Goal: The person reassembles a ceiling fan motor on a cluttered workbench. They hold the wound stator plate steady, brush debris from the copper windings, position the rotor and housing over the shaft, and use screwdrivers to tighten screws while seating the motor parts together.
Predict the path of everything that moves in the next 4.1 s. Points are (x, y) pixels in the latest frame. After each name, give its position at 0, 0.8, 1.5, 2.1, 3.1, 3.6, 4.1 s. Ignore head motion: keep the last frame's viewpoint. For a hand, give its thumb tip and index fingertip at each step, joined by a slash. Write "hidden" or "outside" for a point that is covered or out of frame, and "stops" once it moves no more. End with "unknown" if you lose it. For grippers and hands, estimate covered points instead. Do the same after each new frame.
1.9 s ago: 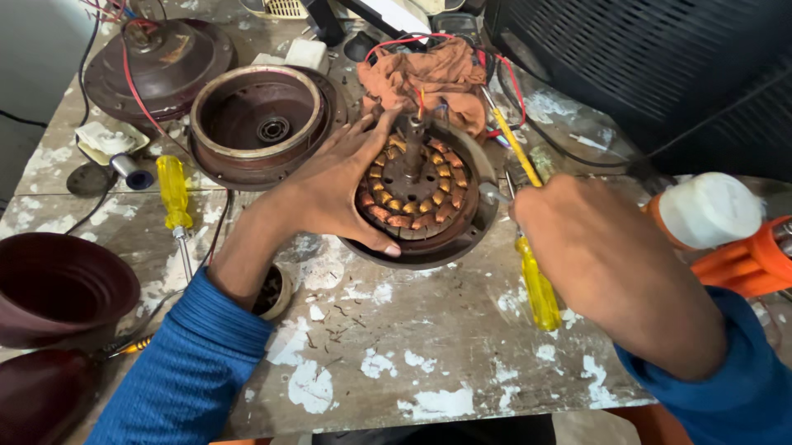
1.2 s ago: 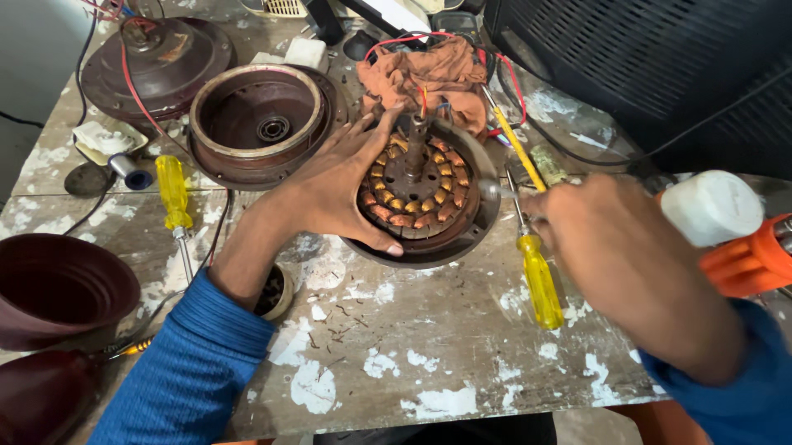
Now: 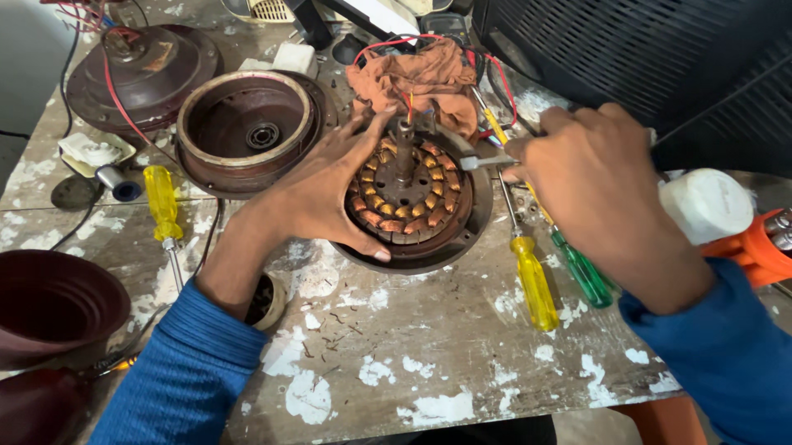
white toothbrush: (526, 157) (534, 176) (518, 177) (507, 180) (515, 163) (522, 141) (521, 151)
left hand: (382, 259)/(386, 103) (384, 261)/(384, 106) (380, 259)/(377, 101) (372, 257)/(365, 107) stops
right hand: (518, 173)/(538, 166) (517, 175)/(517, 172) (514, 184)/(515, 188) (499, 201)/(502, 209) (509, 178)/(507, 146) (521, 149)/(524, 125) (496, 154)/(495, 142)

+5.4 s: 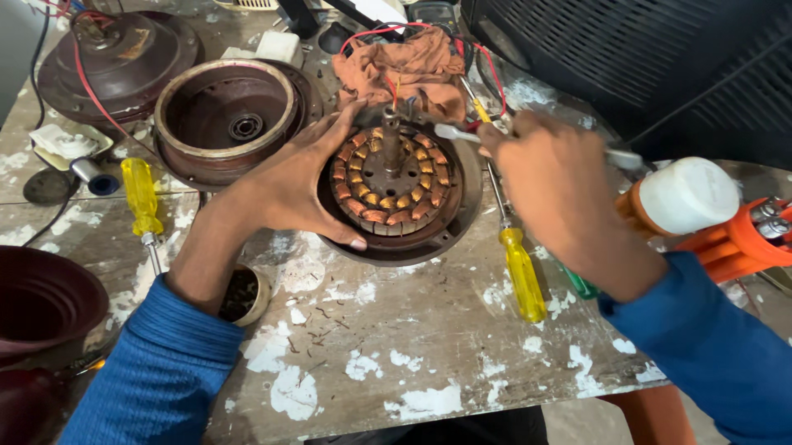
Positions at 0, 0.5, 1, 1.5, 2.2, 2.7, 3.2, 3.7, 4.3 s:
white toothbrush: (532, 146) (535, 175) (531, 181) (523, 173) (536, 188) (528, 170) (530, 136) (546, 103) (551, 112)
right hand: (502, 148)/(487, 130) (500, 175)/(518, 188) (498, 186)/(518, 211) (492, 167)/(509, 179) (513, 192)/(516, 189) (511, 176)/(516, 185) (503, 141)/(508, 150) (515, 124)/(515, 119) (528, 145)/(526, 141)

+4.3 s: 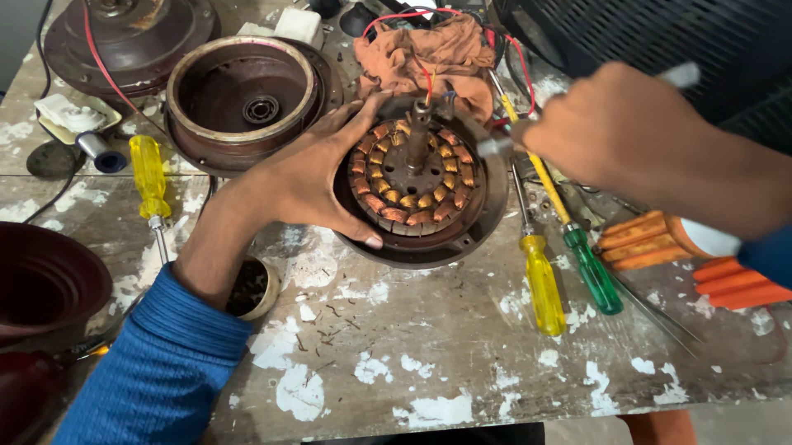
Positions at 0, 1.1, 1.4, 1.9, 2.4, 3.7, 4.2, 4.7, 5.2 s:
white toothbrush: (582, 114) (548, 127) (536, 166) (535, 169) (533, 178) (526, 186) (527, 184) (511, 152) (513, 157)
right hand: (553, 146)/(553, 143) (509, 141)/(510, 138) (534, 182)/(553, 185) (519, 175)/(542, 177) (520, 183)/(548, 189) (523, 192)/(545, 214) (519, 196)/(550, 218) (502, 164)/(530, 174) (503, 169)/(526, 180)

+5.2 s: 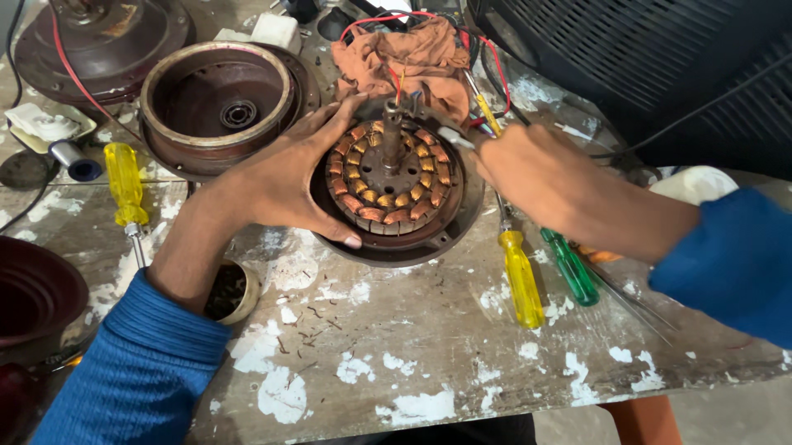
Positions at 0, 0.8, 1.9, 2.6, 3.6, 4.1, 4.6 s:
white toothbrush: (493, 156) (503, 184) (510, 194) (510, 193) (528, 173) (534, 167) (536, 162)
right hand: (483, 168)/(506, 178) (490, 196)/(525, 208) (486, 203)/(518, 203) (492, 204)/(519, 200) (530, 173)/(485, 191) (551, 170)/(513, 185) (539, 179)/(506, 185)

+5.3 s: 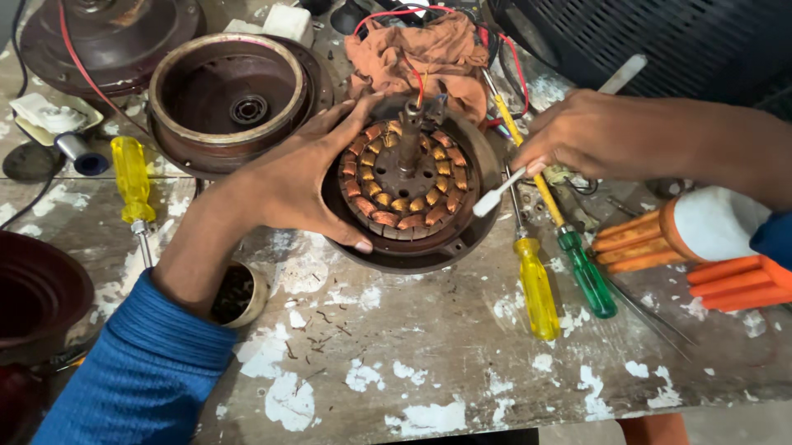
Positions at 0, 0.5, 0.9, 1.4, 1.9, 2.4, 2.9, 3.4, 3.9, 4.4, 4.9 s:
white toothbrush: (559, 136) (602, 119) (566, 203) (576, 210) (581, 184) (594, 186) (623, 164) (532, 133) (541, 121) (539, 80) (602, 108)
right hand: (534, 150)/(509, 163) (563, 142)/(557, 139) (552, 204)/(543, 185) (547, 222)/(538, 184) (561, 194)/(549, 165) (553, 214)/(536, 194) (572, 184)/(563, 154) (546, 178)/(495, 172) (541, 165)/(520, 163) (529, 127)/(559, 131) (545, 144)/(543, 123)

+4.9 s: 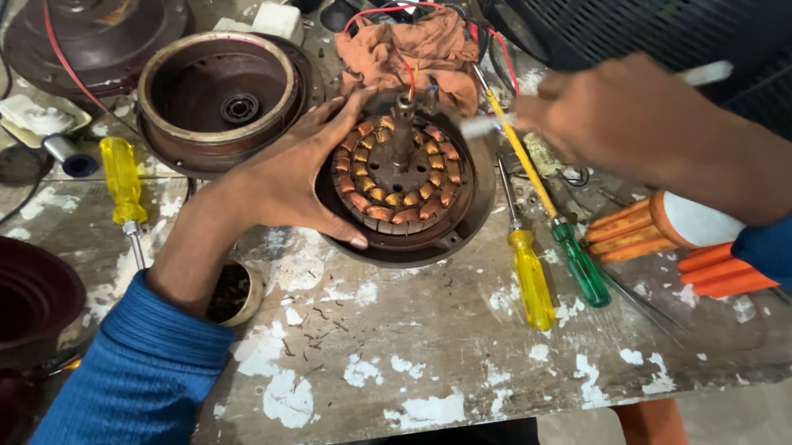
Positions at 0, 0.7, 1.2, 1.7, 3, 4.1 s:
white toothbrush: (592, 101) (609, 104) (458, 225) (500, 236) (445, 241) (413, 247)
copper-wound fan stator on round plate: (401, 177) (404, 171) (405, 170) (409, 172) (407, 170) (415, 166)
left hand: (357, 252)/(360, 86) (362, 247)/(363, 84) (330, 257)/(359, 75) (328, 252)/(351, 68) (327, 247)/(349, 69) (323, 158)/(318, 117)
right hand: (537, 138)/(534, 118) (572, 145)/(574, 130) (454, 241)/(430, 220) (499, 251)/(466, 223) (458, 271)/(417, 214) (462, 279)/(394, 228)

